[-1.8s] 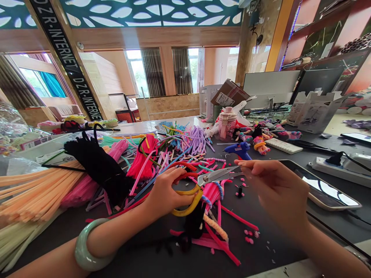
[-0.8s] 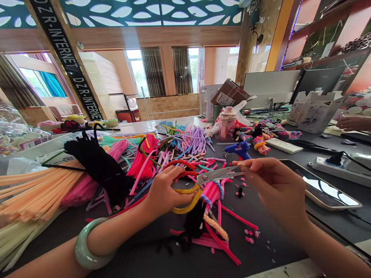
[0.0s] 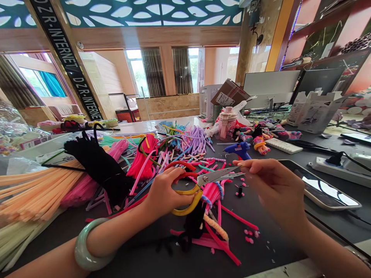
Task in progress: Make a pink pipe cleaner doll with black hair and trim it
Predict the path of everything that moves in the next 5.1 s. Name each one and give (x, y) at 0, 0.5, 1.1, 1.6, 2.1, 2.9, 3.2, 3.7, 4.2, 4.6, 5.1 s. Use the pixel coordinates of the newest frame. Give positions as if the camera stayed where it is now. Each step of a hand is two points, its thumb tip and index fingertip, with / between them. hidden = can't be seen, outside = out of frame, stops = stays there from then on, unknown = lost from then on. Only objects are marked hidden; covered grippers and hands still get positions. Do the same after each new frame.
left hand: (192, 193)/(188, 180) (194, 195)/(193, 181) (198, 198)/(194, 187) (197, 198)/(195, 185) (197, 197)/(195, 184) (195, 198)/(192, 185) (196, 198)/(190, 188) (195, 198)/(188, 188) (194, 197)/(188, 187) (191, 194)/(187, 182) (192, 194)/(190, 179)

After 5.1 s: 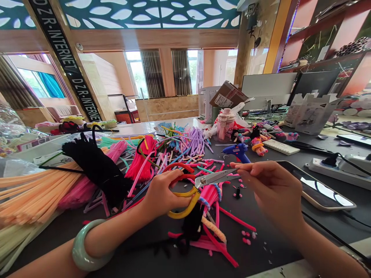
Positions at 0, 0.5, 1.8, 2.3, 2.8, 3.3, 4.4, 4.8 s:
left hand: (191, 196)/(188, 180) (191, 197)/(191, 181) (192, 198)/(190, 185) (194, 199)/(190, 189) (194, 195)/(190, 186) (192, 193)/(186, 189) (193, 193)/(187, 188) (194, 192)/(187, 185)

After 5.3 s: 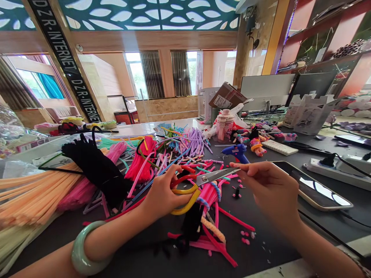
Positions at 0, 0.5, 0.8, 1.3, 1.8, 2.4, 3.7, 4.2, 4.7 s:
left hand: (195, 192)/(184, 176) (193, 192)/(179, 173) (195, 193)/(185, 179) (195, 196)/(194, 184) (195, 197)/(193, 190) (196, 197)/(189, 196) (192, 192)/(191, 181) (194, 192)/(188, 186) (196, 197)/(190, 192)

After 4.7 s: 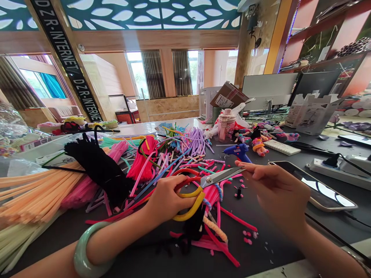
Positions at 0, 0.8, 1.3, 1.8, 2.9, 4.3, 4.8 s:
small peach-pink pipe cleaner piece: (239, 163) (241, 163) (241, 163) (240, 163) (239, 164) (238, 170) (241, 166)
left hand: (198, 197)/(192, 191) (199, 198)/(189, 198) (198, 198)/(190, 201) (198, 197)/(187, 199) (200, 196)/(191, 196) (196, 190)/(192, 188) (195, 191)/(190, 188)
right hand: (244, 172)/(253, 183) (244, 171)/(254, 183) (243, 170)/(254, 182) (244, 171)/(253, 182) (245, 170)/(251, 182) (238, 170)/(248, 174) (240, 168)/(248, 171)

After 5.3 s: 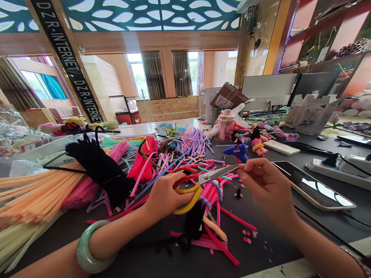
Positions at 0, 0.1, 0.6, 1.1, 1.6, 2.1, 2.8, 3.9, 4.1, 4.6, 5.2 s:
scissors with red and yellow handles: (202, 178) (202, 178) (202, 180) (200, 177) (193, 168) (192, 166) (227, 180) (241, 163) (242, 162) (234, 168) (230, 172)
pink pipe cleaner doll with black hair: (203, 207) (203, 207) (203, 207) (203, 207) (203, 207) (203, 207) hidden (199, 192) (188, 182) (184, 182) (181, 178)
small peach-pink pipe cleaner piece: (239, 166) (240, 166) (238, 167) (234, 168) (233, 168) (231, 172) hidden hidden hidden hidden hidden
left hand: (196, 192)/(191, 184) (196, 192)/(191, 185) (197, 194)/(191, 185) (194, 189)/(187, 188) (191, 182)/(183, 183) (190, 180)/(182, 183) (219, 213)/(199, 198) (205, 198)/(200, 180) (195, 180)/(187, 168) (187, 175)/(188, 166) (181, 173)/(188, 176)
right hand: (238, 172)/(246, 173) (238, 171)/(247, 175) (237, 172)/(247, 175) (234, 171)/(244, 175) (235, 171)/(247, 170) (234, 175)/(243, 174) (212, 219)/(199, 195) (229, 181)/(239, 170) (228, 178)/(241, 169) (222, 185)/(233, 175) (222, 188)/(230, 177)

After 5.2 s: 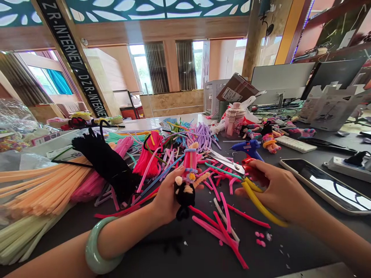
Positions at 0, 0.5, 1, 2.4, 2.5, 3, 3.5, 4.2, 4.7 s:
scissors with red and yellow handles: (242, 170) (232, 189) (227, 198) (230, 204) (232, 203) (232, 204) (230, 209) stops
pink pipe cleaner doll with black hair: (189, 175) (187, 175) (186, 178) (188, 181) (187, 181) (189, 182) (190, 185) stops
left hand: (189, 169)/(195, 173) (185, 172)/(190, 173) (186, 168)/(197, 170) (190, 170)/(194, 179) (190, 170)/(193, 179) (190, 170)/(192, 177) (192, 173)/(193, 176) (192, 173)/(193, 173) (196, 175)/(194, 175)
right hand: (233, 187)/(240, 175) (231, 208)/(236, 194) (238, 206)/(230, 193) (233, 220)/(238, 209) (234, 221)/(240, 209) (235, 225)/(245, 213) (232, 238)/(243, 220) (234, 238)/(245, 222) (234, 243)/(239, 218)

